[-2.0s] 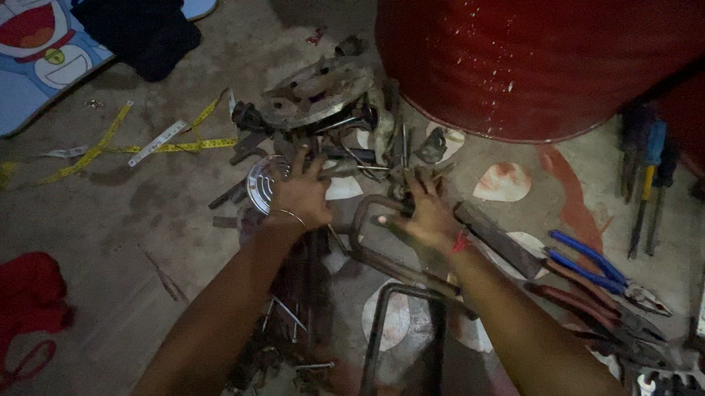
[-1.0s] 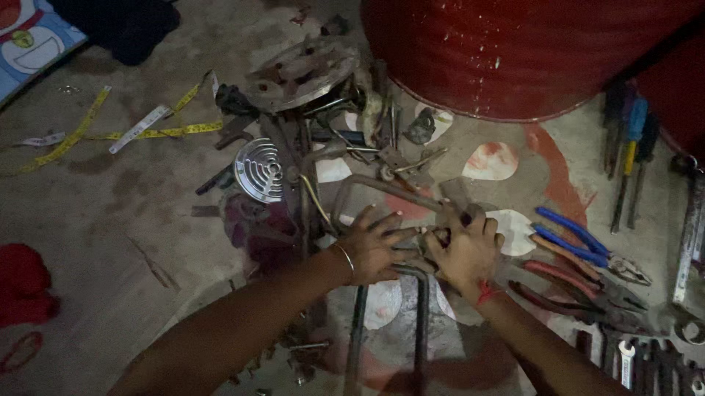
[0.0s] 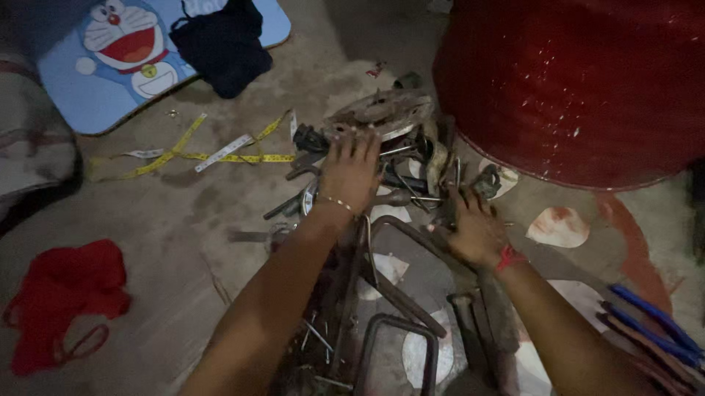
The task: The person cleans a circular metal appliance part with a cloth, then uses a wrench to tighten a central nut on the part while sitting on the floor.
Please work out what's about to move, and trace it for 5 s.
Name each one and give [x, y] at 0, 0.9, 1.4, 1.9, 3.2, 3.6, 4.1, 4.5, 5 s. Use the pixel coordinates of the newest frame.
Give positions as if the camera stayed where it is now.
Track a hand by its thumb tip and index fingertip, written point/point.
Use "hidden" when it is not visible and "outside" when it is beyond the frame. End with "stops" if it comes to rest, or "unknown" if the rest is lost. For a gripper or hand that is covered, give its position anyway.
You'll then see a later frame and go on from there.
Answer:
round metal horn with chrome grille: [312, 200] [331, 208] [320, 194] [414, 227] [476, 220] [460, 246] [502, 238] [501, 240] [481, 261]
maroon cloth: [312, 265] [312, 265] [312, 265] [312, 265] [455, 273] [419, 180] [485, 274] [535, 303] [441, 275]
left hand: [379, 176]/[374, 136] [349, 184]/[323, 154] [318, 185]/[304, 179] [371, 196]/[376, 195] [527, 254]/[521, 223] [378, 96]/[375, 110] [622, 368]/[611, 319] [509, 214]/[504, 192] [571, 321]/[581, 273]
right hand: [430, 228]/[454, 180] [435, 232]/[461, 185] [431, 237]/[464, 194] [454, 207]/[416, 210] [572, 229]/[495, 198] [490, 308]/[476, 255] [523, 297]/[511, 245] [525, 330]/[526, 219] [506, 329]/[499, 251]

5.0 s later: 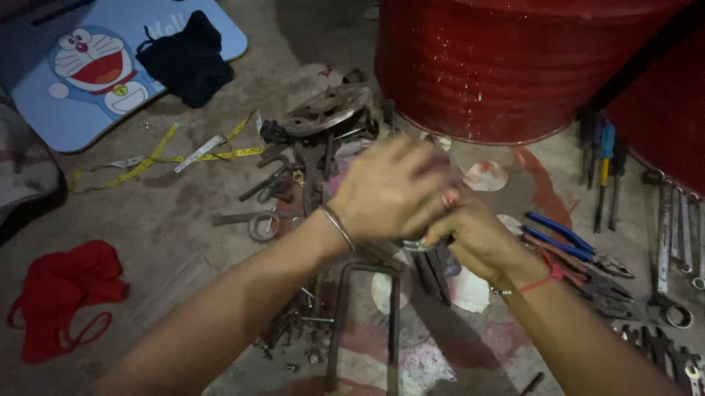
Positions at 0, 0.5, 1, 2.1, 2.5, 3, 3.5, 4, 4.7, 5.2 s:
round metal horn with chrome grille: [422, 209] [423, 194] [414, 206] [421, 206] [401, 204] [428, 198] [424, 201] [424, 203] [402, 206] [368, 204]
maroon cloth: [355, 171] [408, 207] [384, 193] [381, 217] [373, 224] [402, 207] [392, 212] [402, 224] [382, 240] [345, 255]
left hand: [449, 197]/[451, 166] [399, 160]/[405, 149] [364, 140]/[380, 148] [378, 145]/[401, 141] [364, 157]/[383, 159] [395, 152]/[393, 140] [389, 139]/[401, 134] [395, 148]/[401, 138] [366, 153]/[385, 161] [362, 157]/[378, 150]
right hand: [430, 236]/[420, 184] [417, 235]/[409, 164] [401, 245]/[403, 167] [415, 234]/[424, 178] [393, 238]/[410, 162] [413, 239]/[416, 173] [417, 245]/[421, 174] [412, 239]/[424, 169] [402, 247]/[404, 176] [362, 270]/[357, 178]

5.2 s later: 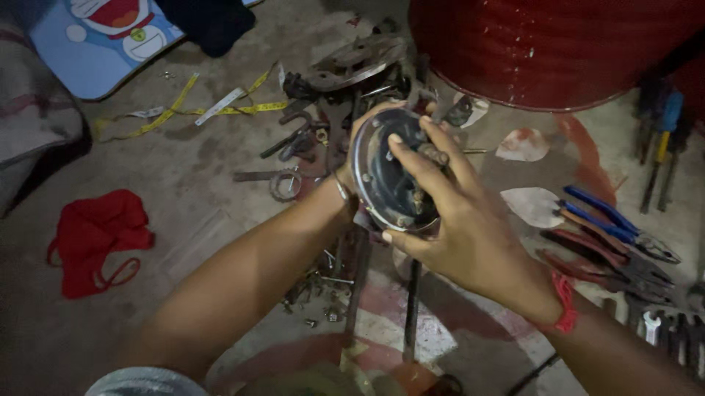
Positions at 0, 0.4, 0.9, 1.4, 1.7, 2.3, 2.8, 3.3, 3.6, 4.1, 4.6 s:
round metal horn with chrome grille: [399, 171] [445, 163] [457, 176] [451, 183] [459, 172] [457, 172] [460, 177] [462, 165] [476, 172] [503, 149] [509, 163]
maroon cloth: [369, 223] [426, 169] [427, 177] [393, 212] [349, 120] [422, 137] [364, 168] [379, 164] [382, 174] [420, 173] [422, 182]
left hand: [393, 119]/[412, 112] [441, 100]/[449, 95] [454, 101]/[464, 89] [377, 135]/[380, 130] [470, 180]/[482, 143] [452, 103]/[434, 87] [474, 151]/[484, 142] [500, 187]/[515, 169] [489, 128]/[481, 105] [511, 118]/[505, 94] [492, 100]/[493, 89]
right hand: [389, 241]/[393, 140] [414, 203]/[452, 121] [451, 228]/[439, 165] [474, 222]/[443, 176] [537, 139]/[468, 138] [543, 130]/[443, 140] [528, 121]/[453, 140] [545, 126]/[484, 137] [534, 131]/[462, 131] [566, 114]/[497, 110] [559, 126]/[505, 120]

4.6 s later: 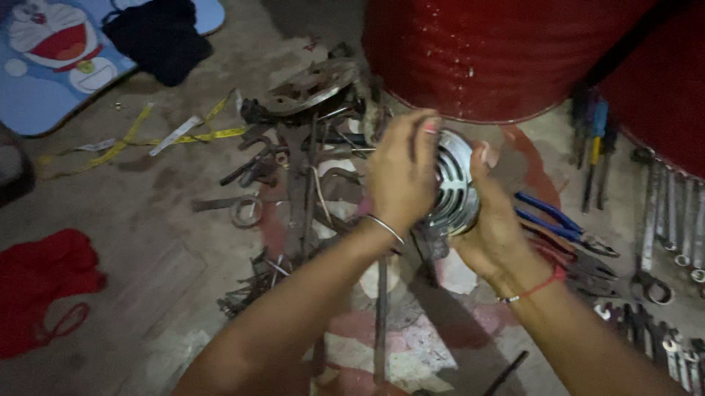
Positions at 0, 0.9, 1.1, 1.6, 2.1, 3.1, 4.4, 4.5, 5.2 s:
round metal horn with chrome grille: [446, 184] [467, 188] [467, 182] [415, 191] [414, 182] [432, 174] stops
maroon cloth: [368, 207] [383, 197] [450, 222] [384, 262] [357, 140] [344, 240] stops
left hand: [425, 127]/[425, 116] [496, 181]/[514, 135] [439, 135]/[443, 110] [385, 129]/[429, 127] [342, 93]/[363, 96] [369, 198]/[410, 171] [401, 169]/[382, 135] [399, 165]/[383, 137] [393, 161]/[383, 138]
right hand: [484, 148]/[440, 143] [507, 161]/[463, 152] [501, 149]/[464, 146] [453, 192]/[472, 141] [456, 200]/[449, 171] [468, 178]/[458, 161] [459, 184]/[459, 152] [459, 185]/[459, 152] [451, 190]/[457, 156]

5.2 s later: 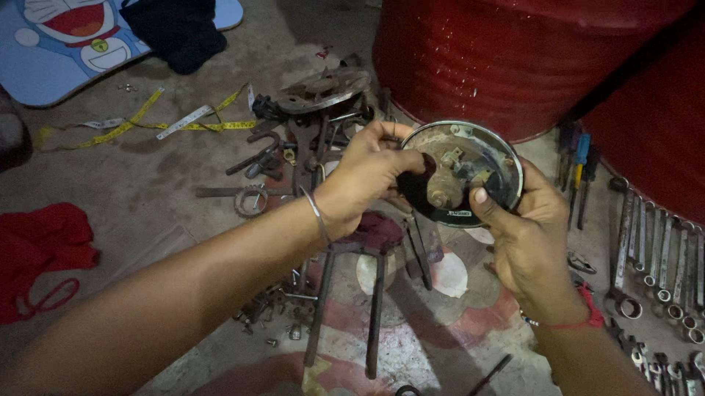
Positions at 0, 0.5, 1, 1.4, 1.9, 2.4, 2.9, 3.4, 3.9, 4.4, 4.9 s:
round metal horn with chrome grille: [457, 174] [468, 172] [466, 169] [452, 179] [419, 189] [284, 178] [258, 129] [339, 154] [273, 178] [301, 167] [369, 124]
left hand: [423, 160]/[411, 140] [430, 169]/[429, 143] [424, 165]/[420, 156] [429, 198]/[432, 169] [407, 198]/[411, 182] [269, 162]/[269, 175] [221, 113]/[248, 105] [317, 144]/[332, 143] [261, 190]/[273, 177] [298, 195]/[295, 152] [363, 164]/[366, 97]
right hand: [476, 191]/[481, 160] [495, 180]/[487, 154] [492, 178]/[488, 154] [488, 185]/[485, 147] [474, 191]/[482, 147] [448, 216]/[444, 195] [415, 242]/[409, 223] [382, 255]/[376, 247] [287, 276]/[285, 267] [388, 170]/[376, 151] [449, 74]/[421, 69]

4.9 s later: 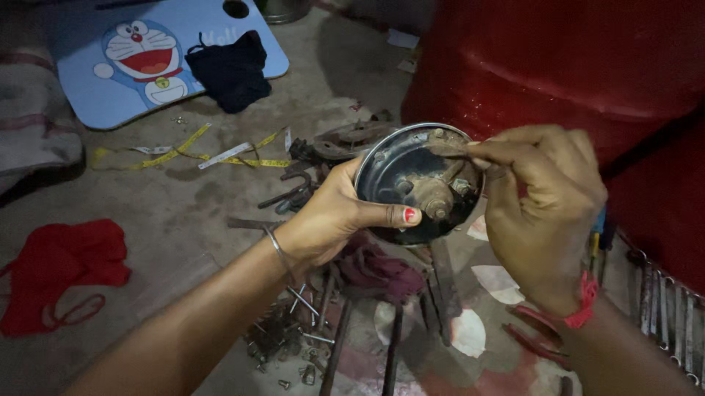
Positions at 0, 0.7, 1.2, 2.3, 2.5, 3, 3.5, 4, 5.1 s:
round metal horn with chrome grille: [420, 184] [429, 186] [427, 186] [420, 189] [413, 188] [414, 188] [406, 186] [396, 187] [401, 219]
thin metal nail: [454, 155] [465, 138] [463, 146] [453, 160] [458, 157] [457, 162] [430, 172] [422, 185] [436, 190]
left hand: [414, 217]/[417, 161] [425, 210]/[431, 160] [423, 199]/[426, 156] [396, 131]/[414, 153] [393, 131]/[412, 150] [389, 128]/[404, 152] [381, 126]/[396, 149] [380, 133]/[391, 157] [382, 160]/[387, 177]
right hand: [496, 153]/[475, 147] [536, 139]/[500, 129] [511, 143]/[478, 136] [494, 161]/[471, 151] [502, 159]/[473, 150] [495, 160]/[471, 152] [480, 177]/[454, 163] [462, 200]/[438, 187] [450, 201]/[446, 199]

